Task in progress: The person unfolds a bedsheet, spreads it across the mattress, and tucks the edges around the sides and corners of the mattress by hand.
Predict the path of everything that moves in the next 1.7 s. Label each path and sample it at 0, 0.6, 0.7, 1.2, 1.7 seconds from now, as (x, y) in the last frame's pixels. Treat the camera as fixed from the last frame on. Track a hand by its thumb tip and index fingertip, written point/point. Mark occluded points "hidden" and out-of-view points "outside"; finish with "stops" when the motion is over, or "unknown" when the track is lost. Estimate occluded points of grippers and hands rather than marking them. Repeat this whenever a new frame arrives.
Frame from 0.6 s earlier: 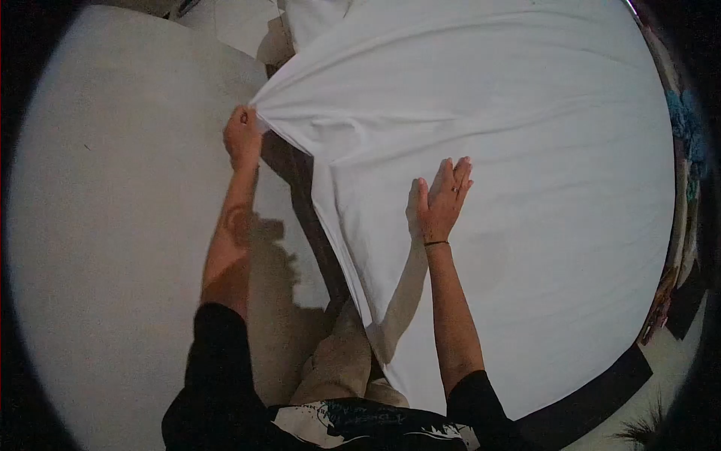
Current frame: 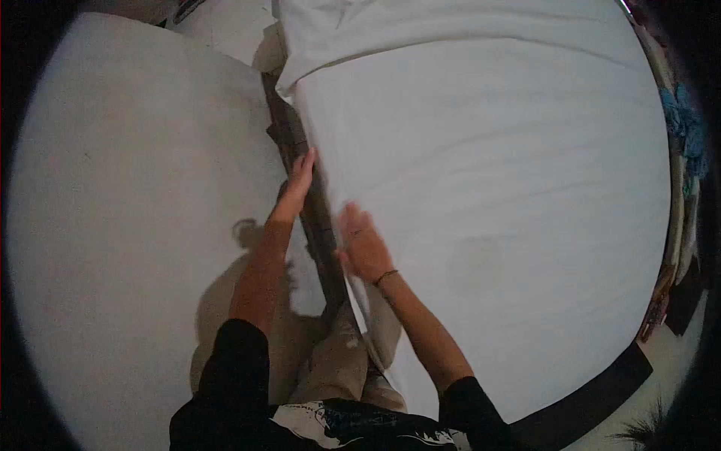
white bedsheet: (479, 197) (475, 192) (471, 200) (411, 167) (420, 127)
left hand: (310, 151)/(306, 155) (322, 150)/(323, 157) (321, 160)/(319, 165) (298, 188)/(310, 190) (301, 110)/(295, 118)
right hand: (340, 249)/(345, 217) (405, 272)/(412, 253) (408, 278)/(419, 261) (357, 194)/(375, 173) (357, 168)/(363, 148)

